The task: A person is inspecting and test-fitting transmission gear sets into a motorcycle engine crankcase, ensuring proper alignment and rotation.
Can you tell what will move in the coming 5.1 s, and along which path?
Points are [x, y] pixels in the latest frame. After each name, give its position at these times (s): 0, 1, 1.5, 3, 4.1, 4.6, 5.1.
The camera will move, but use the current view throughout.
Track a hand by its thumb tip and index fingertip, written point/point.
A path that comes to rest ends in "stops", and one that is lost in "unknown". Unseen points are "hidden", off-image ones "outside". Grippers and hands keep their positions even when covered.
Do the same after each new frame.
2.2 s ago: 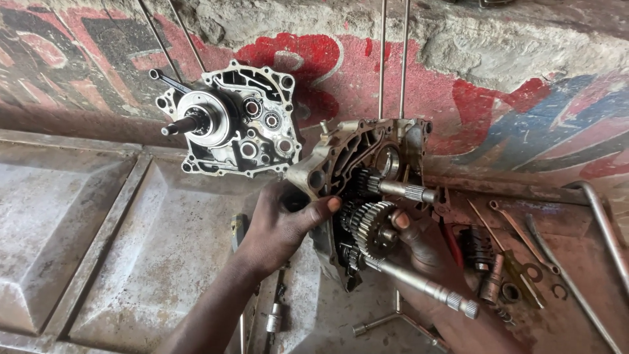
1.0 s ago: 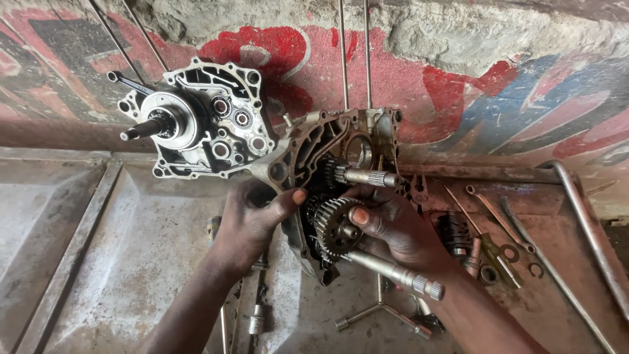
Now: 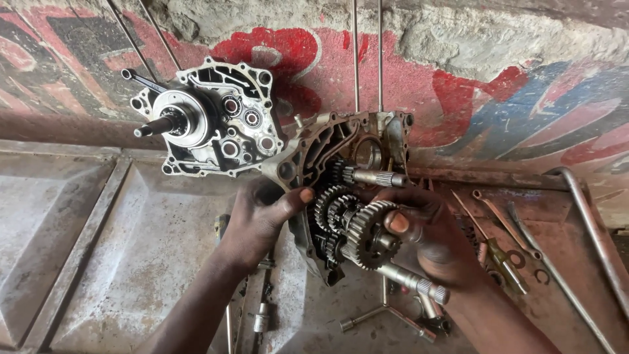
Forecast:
dark oily crankcase half: [340, 189] [339, 182] [343, 183] [342, 172] stops
short shaft with large gears: [356, 225] [441, 205] [432, 211] [389, 226] [393, 227] stops
left hand: [309, 190]/[302, 201] [286, 161]/[292, 151] [259, 171]/[256, 173] [385, 253]/[376, 194] [373, 245]/[368, 188] [374, 259]/[360, 204] [371, 248]/[366, 214]
right hand: [391, 223]/[378, 204] [476, 189]/[445, 184] [453, 192]/[425, 192] [400, 229]/[391, 212] [411, 225]/[400, 206] stops

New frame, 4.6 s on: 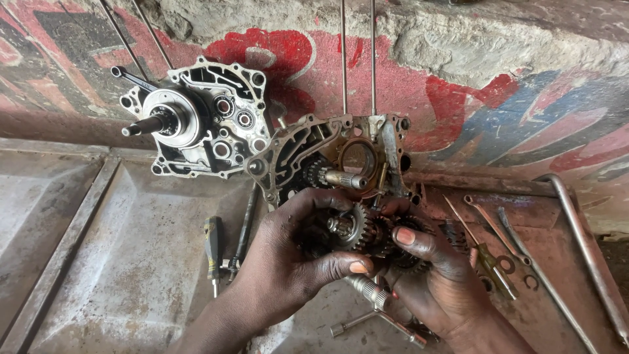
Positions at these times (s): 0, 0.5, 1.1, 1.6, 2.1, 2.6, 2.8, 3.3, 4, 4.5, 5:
short shaft with large gears: [383, 236] [385, 236] [384, 234] [386, 233] [388, 237] [389, 241] [383, 228] [403, 222] [192, 181] [221, 174] [222, 173]
left hand: [361, 267]/[349, 210] [358, 255]/[355, 220] [366, 257]/[349, 233] [367, 255]/[349, 240] [359, 248]/[357, 232] [357, 243]/[355, 233] [344, 223]/[331, 212] [411, 288]/[392, 183] [221, 174]/[217, 159] [210, 155]/[237, 159] [213, 155]/[240, 164]
right hand: [401, 232]/[386, 211] [402, 232]/[387, 213] [392, 242]/[385, 220] [392, 244]/[389, 222] [387, 242]/[380, 221] [423, 219]/[379, 199] [436, 221]/[386, 185] [458, 230]/[420, 196] [336, 222]/[343, 160] [321, 185]/[315, 163] [337, 175]/[330, 156]

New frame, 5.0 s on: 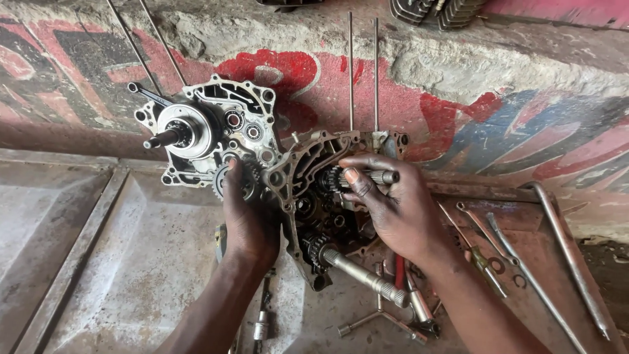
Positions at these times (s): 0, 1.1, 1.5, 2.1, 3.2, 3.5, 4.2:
short shaft with large gears: [243, 182] [279, 188] [312, 206] [354, 247] [401, 203] [404, 206] [401, 209]
long splined shaft with small gears: [351, 178] [403, 199] [390, 214] [403, 236] [432, 217] [437, 216] [434, 223]
left hand: [236, 165]/[258, 173] [323, 215]/[268, 155] [355, 236]/[302, 173] [394, 306]/[346, 209] [442, 264]/[403, 171] [446, 254]/[403, 177] [442, 255]/[397, 179]
right hand: [348, 182]/[342, 166] [451, 207]/[419, 183] [493, 224]/[383, 187] [404, 273]/[388, 188] [436, 203]/[415, 166] [453, 207]/[421, 167] [453, 208]/[420, 168]

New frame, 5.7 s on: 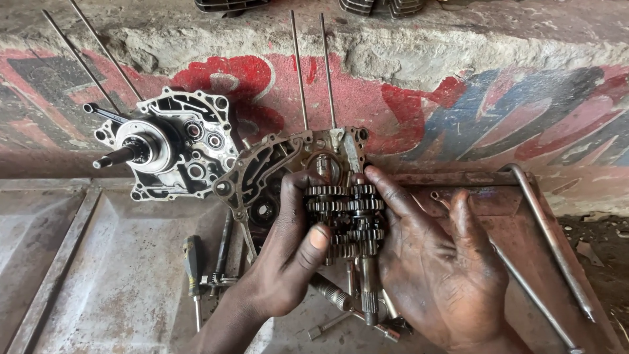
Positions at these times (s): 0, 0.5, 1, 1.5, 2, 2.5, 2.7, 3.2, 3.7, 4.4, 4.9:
dark oily crankcase half: [285, 177] [285, 177] [285, 177] [285, 177] [285, 177] [285, 177] [285, 177] [289, 205] [295, 207] [309, 210] [311, 212]
short shaft with large gears: [327, 218] [325, 223] [325, 222] [339, 227] [341, 228] [341, 224] [339, 225] [325, 237] [324, 235] [337, 253] [337, 253]
long splined shaft with small gears: [367, 234] [363, 237] [362, 236] [365, 240] [373, 240] [363, 235] [362, 235] [354, 249] [356, 246] [368, 253] [368, 253]
left hand: [322, 230]/[330, 180] [320, 228]/[324, 191] [320, 225]/[330, 194] [330, 228]/[342, 201] [313, 213]/[337, 197] [255, 193]/[292, 176] [169, 175]/[185, 168] [236, 172]/[230, 192] [261, 180]/[244, 185] [280, 196]/[276, 188] [282, 199]/[272, 175]
right hand: [463, 192]/[356, 168] [452, 201]/[356, 171] [390, 239]/[356, 176] [325, 273]/[340, 194] [346, 267]/[352, 192] [347, 257]/[350, 197] [343, 258]/[345, 199] [334, 272]/[332, 207] [336, 267]/[341, 201] [354, 285]/[336, 215] [351, 287]/[332, 219]

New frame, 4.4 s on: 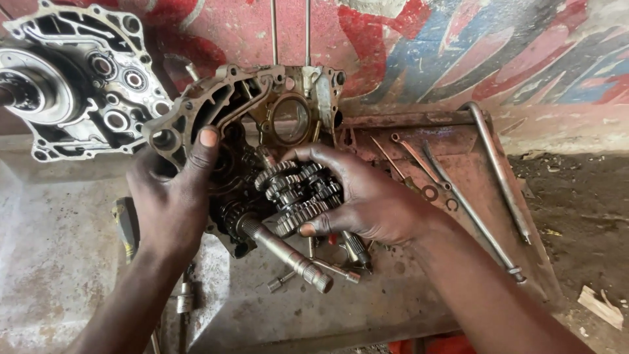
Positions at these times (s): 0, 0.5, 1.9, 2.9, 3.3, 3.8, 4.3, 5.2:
dark oily crankcase half: [251, 148] [254, 149] [262, 135] stops
short shaft with large gears: [289, 197] [289, 197] [289, 202] [277, 201] [271, 202] [265, 201] [265, 200] [258, 199]
long splined shaft with small gears: [324, 195] [324, 195] [317, 189] [299, 184] [295, 181] [296, 178] [296, 177] [290, 169]
left hand: [210, 129]/[210, 125] [213, 135]/[202, 108] [180, 143]/[194, 131] [252, 175]/[234, 134] [248, 169]/[234, 137] [231, 189]/[219, 138] [232, 190]/[221, 145] [230, 181]/[227, 142]
right hand: [309, 230]/[287, 155] [307, 232]/[282, 160] [312, 238]/[267, 157] [281, 235]/[253, 156] [278, 231]/[245, 154] [277, 228]/[246, 152] [276, 228]/[245, 155] [268, 215]/[249, 150]

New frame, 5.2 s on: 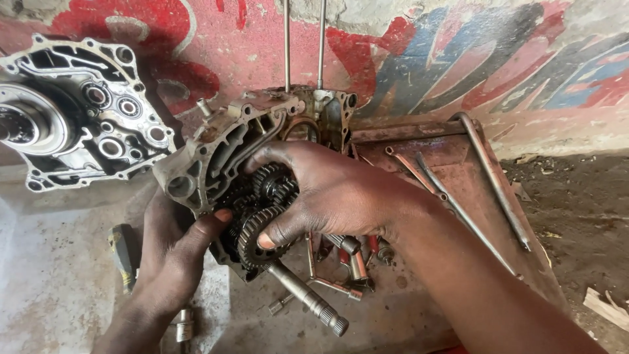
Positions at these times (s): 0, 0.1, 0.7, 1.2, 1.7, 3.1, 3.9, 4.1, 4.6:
long splined shaft with small gears: [285, 192] [285, 192] [295, 194] [297, 194] [296, 193] [298, 194] [286, 186] [294, 187] [291, 189]
left hand: [225, 208]/[221, 168] [225, 208]/[220, 169] [268, 253]/[213, 152] [270, 248]/[221, 152] [266, 254]/[204, 140] [261, 253]/[202, 139] [264, 239]/[208, 138] [265, 249]/[213, 144] [269, 251]/[211, 147]
right hand: [264, 240]/[243, 174] [263, 240]/[251, 172] [274, 235]/[251, 173] [277, 233]/[252, 162] [293, 217]/[270, 160] [319, 182]/[273, 159] [358, 151]/[271, 149] [356, 146]/[279, 156] [346, 135]/[258, 148]

